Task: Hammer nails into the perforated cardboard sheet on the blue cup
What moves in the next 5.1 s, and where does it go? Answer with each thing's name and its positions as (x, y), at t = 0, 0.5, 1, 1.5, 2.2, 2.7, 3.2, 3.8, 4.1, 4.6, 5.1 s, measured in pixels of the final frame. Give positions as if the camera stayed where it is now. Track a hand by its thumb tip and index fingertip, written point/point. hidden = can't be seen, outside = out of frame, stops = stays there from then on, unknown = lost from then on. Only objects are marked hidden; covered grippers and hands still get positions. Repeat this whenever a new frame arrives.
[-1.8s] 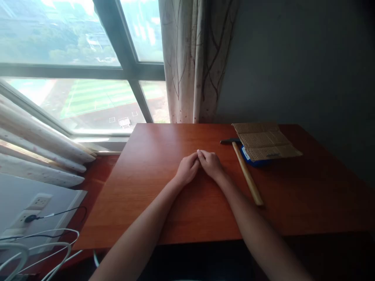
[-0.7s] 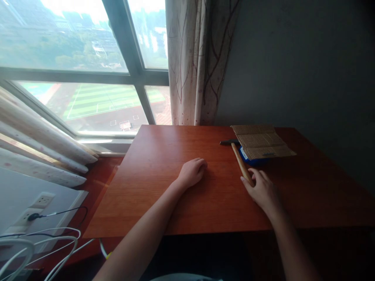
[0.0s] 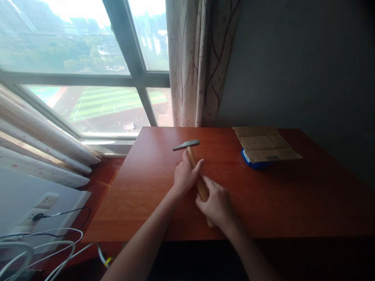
wooden-handled hammer: (198, 176) (154, 182) (145, 187) (145, 185) (149, 188) stops
perforated cardboard sheet: (265, 144) (265, 144) (265, 144) (265, 144) (265, 144) (265, 144) (252, 140) (184, 128) (181, 129) stops
blue plastic cup: (255, 162) (255, 162) (255, 162) (255, 162) (255, 162) (255, 162) (249, 160) (183, 147) (179, 147) stops
left hand: (201, 161)/(188, 151) (153, 161)/(148, 157) (147, 166)/(141, 162) (147, 166)/(141, 163) (153, 165)/(143, 163) (242, 156)/(237, 154) (244, 150)/(239, 145) (172, 140)/(172, 137) (169, 140)/(168, 139) (159, 135)/(157, 134) (172, 140)/(172, 140)
right hand: (201, 195)/(199, 177) (200, 186)/(198, 181) (212, 186)/(207, 182) (214, 186)/(207, 183) (224, 184)/(219, 182) (298, 165)/(289, 166) (265, 151)/(262, 150) (192, 138)/(190, 142) (189, 137)/(189, 142) (194, 141)/(193, 151) (175, 142)/(176, 138)

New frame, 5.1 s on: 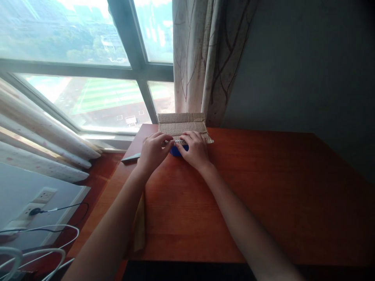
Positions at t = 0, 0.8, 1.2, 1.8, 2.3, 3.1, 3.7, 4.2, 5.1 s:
steel nail: hidden (174, 140) (169, 131) (163, 166) (163, 168) (169, 173) stops
steel nail: hidden hidden hidden hidden hidden (180, 140) (167, 138) (161, 168) (161, 169)
left hand: (173, 141)/(174, 141) (176, 142)/(176, 142) (165, 129)/(165, 129) (161, 166)/(161, 168) (159, 168)/(160, 170) (178, 143)/(177, 142) (163, 140)/(160, 137) (160, 171)/(159, 172) (176, 143)/(176, 142)

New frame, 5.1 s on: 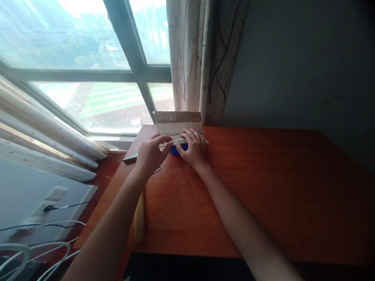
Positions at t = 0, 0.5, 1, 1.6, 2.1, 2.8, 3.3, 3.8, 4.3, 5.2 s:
steel nail: hidden (176, 140) (164, 142) (154, 168) (156, 167) (156, 167) (156, 167) hidden hidden hidden
steel nail: hidden hidden hidden hidden hidden (178, 139) (166, 147) (157, 167) stops
left hand: (172, 143)/(172, 142) (175, 139)/(176, 139) (162, 142)/(161, 140) (158, 168)/(157, 168) (156, 163)/(156, 163) (178, 138)/(178, 139) (164, 147)/(162, 146) (159, 168)/(158, 168) (160, 156)/(160, 156) (169, 127)/(169, 127)

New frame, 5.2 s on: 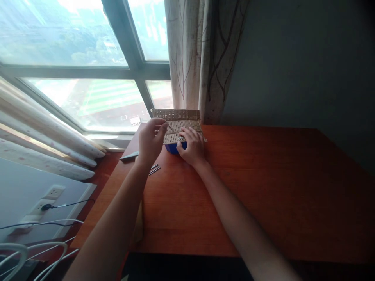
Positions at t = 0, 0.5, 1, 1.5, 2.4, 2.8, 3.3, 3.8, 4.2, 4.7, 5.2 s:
steel nail: (171, 128) (156, 159) (155, 168) hidden hidden hidden hidden hidden hidden hidden hidden
steel nail: hidden hidden hidden (180, 140) (159, 163) (156, 168) (157, 166) hidden hidden hidden hidden
steel nail: hidden hidden hidden hidden hidden hidden hidden hidden hidden (178, 130) (158, 159)
left hand: (168, 125)/(168, 125) (155, 159)/(157, 159) (155, 158)/(157, 157) (179, 140)/(179, 139) (158, 164)/(159, 164) (158, 169)/(158, 169) (156, 162)/(156, 160) (157, 155)/(158, 153) (174, 143)/(176, 141) (174, 126)/(175, 127) (157, 162)/(157, 161)

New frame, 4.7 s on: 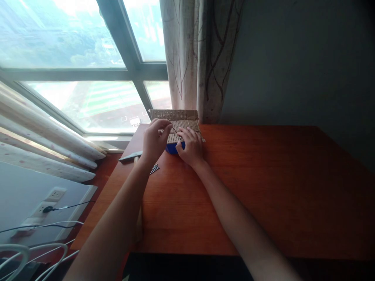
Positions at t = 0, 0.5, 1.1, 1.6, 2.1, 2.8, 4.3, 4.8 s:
perforated cardboard sheet: (176, 126) (176, 126) (176, 126) (176, 126) (176, 126) (176, 126) (168, 131) (167, 131)
steel nail: (175, 130) (156, 160) (153, 175) stops
steel nail: hidden hidden hidden hidden (171, 123) (154, 169) hidden hidden
left hand: (171, 126)/(172, 127) (155, 163)/(156, 161) (155, 160)/(156, 160) (174, 142)/(176, 141) (167, 120)/(167, 121) (155, 169)/(155, 169) (165, 160)/(168, 160) (208, 168)/(208, 173)
right hand: (179, 142)/(176, 134) (179, 143)/(176, 135) (179, 143)/(176, 135) (180, 143)/(176, 135) (181, 142)/(176, 134) (180, 143)/(176, 134) (170, 149)/(165, 140) (209, 155)/(201, 153)

